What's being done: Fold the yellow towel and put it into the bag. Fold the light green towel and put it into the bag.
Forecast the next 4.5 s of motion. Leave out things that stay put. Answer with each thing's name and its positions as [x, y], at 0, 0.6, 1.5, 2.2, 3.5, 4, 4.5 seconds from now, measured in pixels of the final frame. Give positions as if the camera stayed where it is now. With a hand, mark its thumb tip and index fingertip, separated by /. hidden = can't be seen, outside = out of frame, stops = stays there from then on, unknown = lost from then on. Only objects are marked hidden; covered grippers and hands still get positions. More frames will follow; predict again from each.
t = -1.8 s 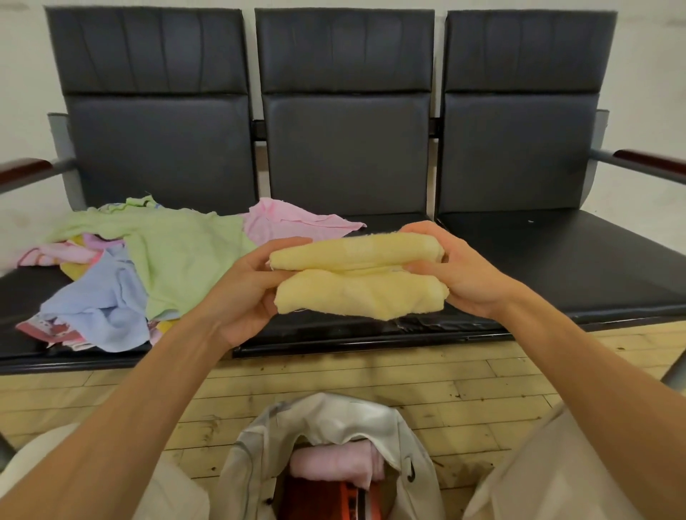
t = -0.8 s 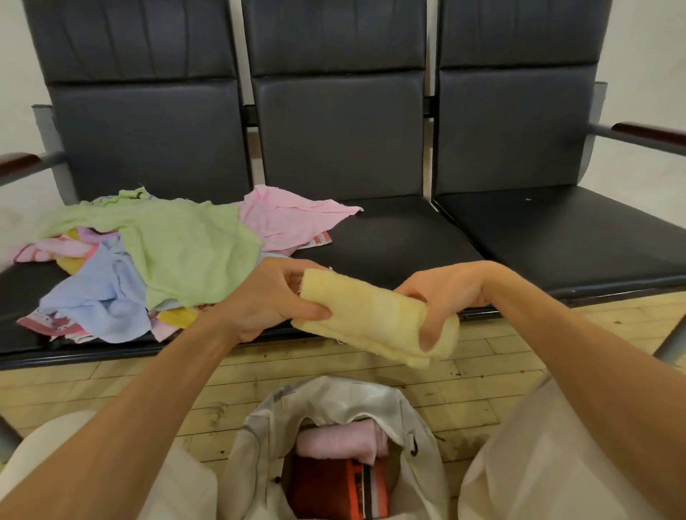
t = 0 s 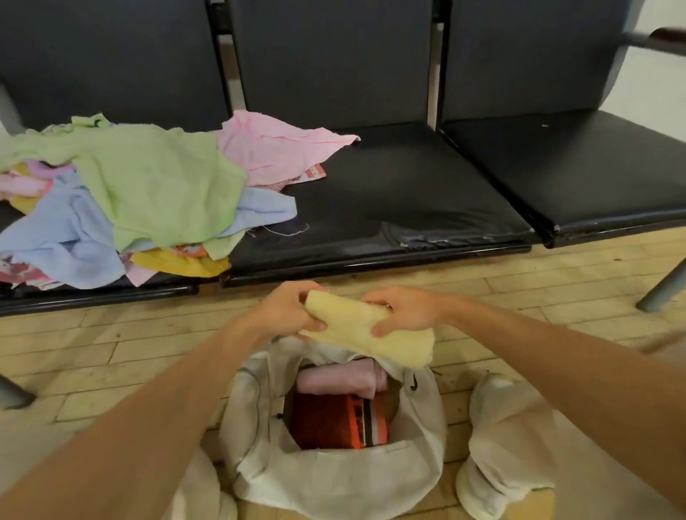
yellow towel: [367, 330] [338, 402] [345, 397] stops
light green striped towel: [159, 180] [159, 180] [159, 180] [155, 151] [267, 195] [286, 218] [308, 218]
left hand: [323, 330]/[332, 299] [312, 412]/[314, 379] [119, 229]/[131, 217] [173, 196]/[162, 159] [340, 229]/[353, 229] [265, 225]/[250, 231] [286, 211]/[275, 209]
right hand: [369, 331]/[356, 309] [354, 405]/[339, 388] [227, 208]/[229, 200] [245, 157]/[241, 171] [439, 194]/[443, 210] [382, 214]/[395, 215] [379, 207]/[392, 211]

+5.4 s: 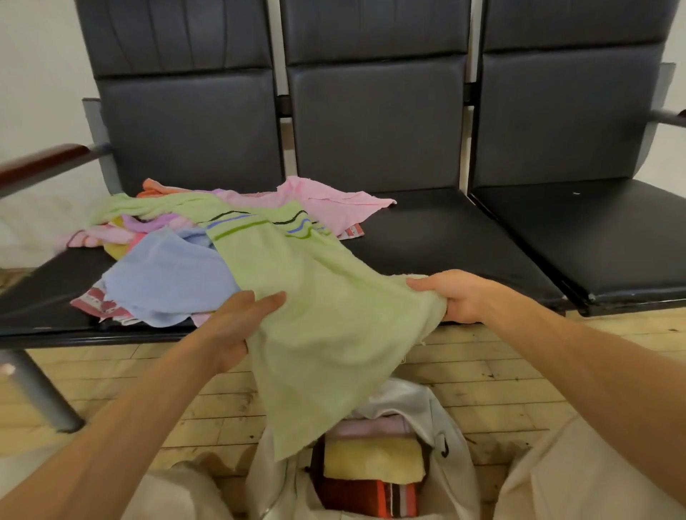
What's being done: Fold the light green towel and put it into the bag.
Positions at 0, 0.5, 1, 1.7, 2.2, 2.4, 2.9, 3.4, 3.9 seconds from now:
light green striped towel: [322, 311] [339, 324] [356, 288] [359, 318] [366, 266] [362, 209] [394, 220] [387, 244] [396, 263]
left hand: [287, 292]/[292, 295] [279, 295]/[275, 306] [260, 220]/[261, 238] [264, 239]/[267, 223] [225, 190]/[242, 202] [203, 85]/[207, 88] [212, 42]/[221, 52] [212, 111]/[219, 129] [229, 131]/[239, 128]
right hand: [403, 283]/[402, 286] [405, 286]/[400, 293] [472, 204]/[465, 226] [456, 248]/[456, 229] [484, 176]/[480, 176] [525, 82]/[513, 77] [591, 25]/[578, 41] [548, 111]/[557, 137] [558, 162]/[572, 127]

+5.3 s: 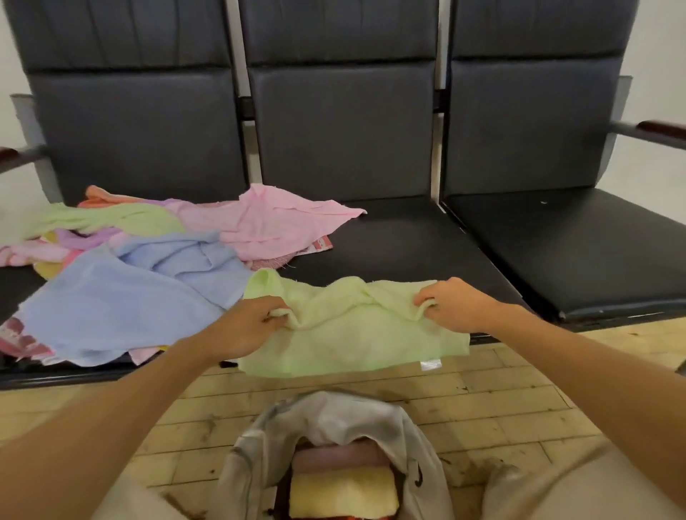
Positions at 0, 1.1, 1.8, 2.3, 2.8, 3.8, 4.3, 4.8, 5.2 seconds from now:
light green striped towel: [352, 327] [348, 314] [372, 320] [353, 318] [392, 323] [370, 335] [382, 374] [357, 336] [371, 335]
left hand: [284, 315]/[291, 316] [255, 298]/[255, 299] [302, 338]/[267, 321] [265, 260]/[261, 266] [384, 257]/[384, 259] [349, 322]/[337, 228] [365, 342]/[334, 332] [311, 303]/[322, 289] [293, 278]/[308, 260]
right hand: [428, 307]/[414, 304] [442, 285]/[454, 304] [467, 297]/[471, 293] [434, 306]/[434, 302] [432, 297]/[426, 299] [358, 292]/[363, 289] [390, 350]/[388, 333] [411, 291]/[404, 273] [413, 271]/[394, 248]

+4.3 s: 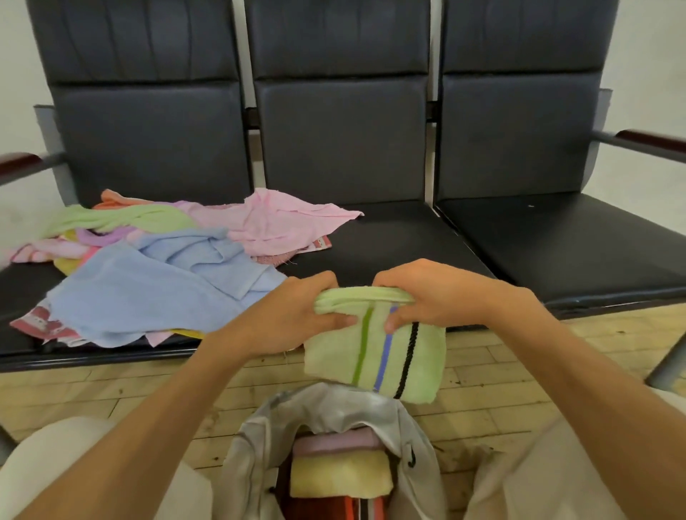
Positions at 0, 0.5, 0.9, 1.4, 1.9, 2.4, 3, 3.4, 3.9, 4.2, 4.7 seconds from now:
light green striped towel: [373, 345] [350, 310] [360, 310] [362, 316] [345, 315] [356, 294] [354, 281] [356, 291] [367, 337] [355, 352] [343, 416]
white duffel bag: [330, 463] [330, 463] [330, 463] [330, 463] [330, 463] [330, 463] [330, 463] [330, 463] [330, 463] [330, 463] [327, 494]
left hand: [358, 316]/[331, 309] [312, 278]/[321, 269] [296, 259]/[309, 243] [293, 282]/[325, 278] [312, 295]/[307, 260] [319, 278]/[320, 269] [297, 282]/[315, 253] [302, 257]/[320, 273] [335, 337]/[343, 291] [321, 352]/[330, 310] [270, 425]/[278, 424]
right hand: [380, 325]/[379, 310] [398, 272]/[392, 258] [399, 256]/[383, 237] [410, 241]/[393, 266] [393, 316]/[380, 297] [393, 290]/[400, 265] [401, 279]/[379, 251] [394, 272]/[377, 253] [388, 381]/[359, 345] [362, 377]/[348, 349] [337, 420]/[339, 405]

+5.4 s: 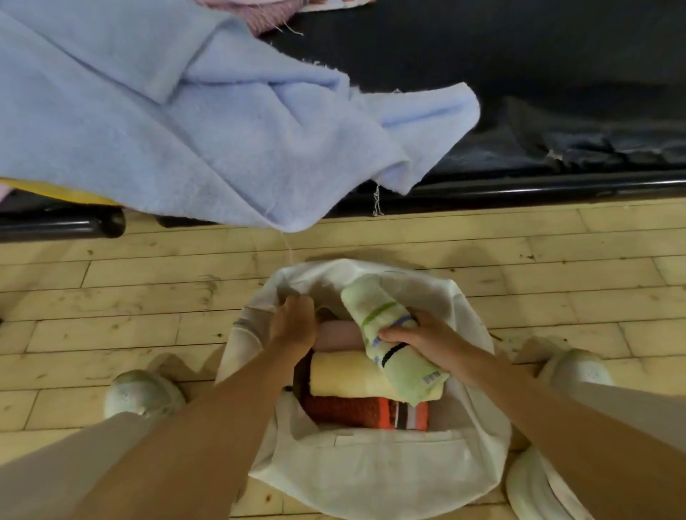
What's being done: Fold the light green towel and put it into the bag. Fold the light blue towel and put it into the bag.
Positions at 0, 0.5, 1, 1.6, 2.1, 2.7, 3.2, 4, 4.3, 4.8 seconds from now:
light green striped towel: [392, 341] [389, 363] [293, 352] [290, 396] hidden hidden hidden hidden hidden hidden
light blue towel: [204, 118] [204, 118] [204, 118] [204, 118] [204, 118] [107, 76] [236, 39] [448, 146] [485, 146] [469, 199]
white duffel bag: [362, 391] [364, 394] [364, 402] [356, 411] [359, 365] stops
left hand: [311, 303]/[303, 300] [306, 298]/[301, 294] [293, 289]/[292, 295] [305, 314]/[306, 315] [92, 153]/[156, 141] outside [32, 84]/outside [283, 0]/[303, 11] outside [427, 147]/[395, 129]
right hand: [374, 333]/[379, 319] [371, 347]/[375, 323] [280, 348]/[300, 327] [381, 360]/[360, 362] [330, 135]/[296, 134] [41, 102]/[49, 78] outside unknown

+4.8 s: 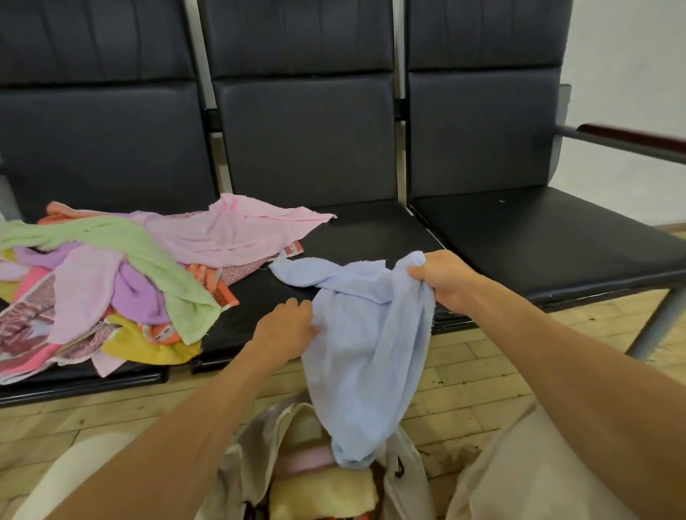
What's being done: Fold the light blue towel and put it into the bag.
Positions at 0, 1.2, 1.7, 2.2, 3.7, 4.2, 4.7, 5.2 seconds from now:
light blue towel: [367, 343] [346, 314] [319, 250] [326, 262] [322, 269] [332, 324] [326, 321] [332, 311]
left hand: [318, 323]/[305, 316] [193, 192]/[215, 190] [94, 17]/[90, 33] [81, 32]/[90, 37] [145, 118]/[138, 118] [246, 266]/[237, 268] [251, 314]/[254, 302] [222, 279]/[220, 284]
right hand: [410, 270]/[407, 269] [411, 165]/[428, 135] [493, 42]/[489, 65] [468, 37]/[473, 4] [443, 138]/[442, 122] [402, 241]/[397, 243] [392, 291]/[375, 288] [425, 254]/[417, 259]

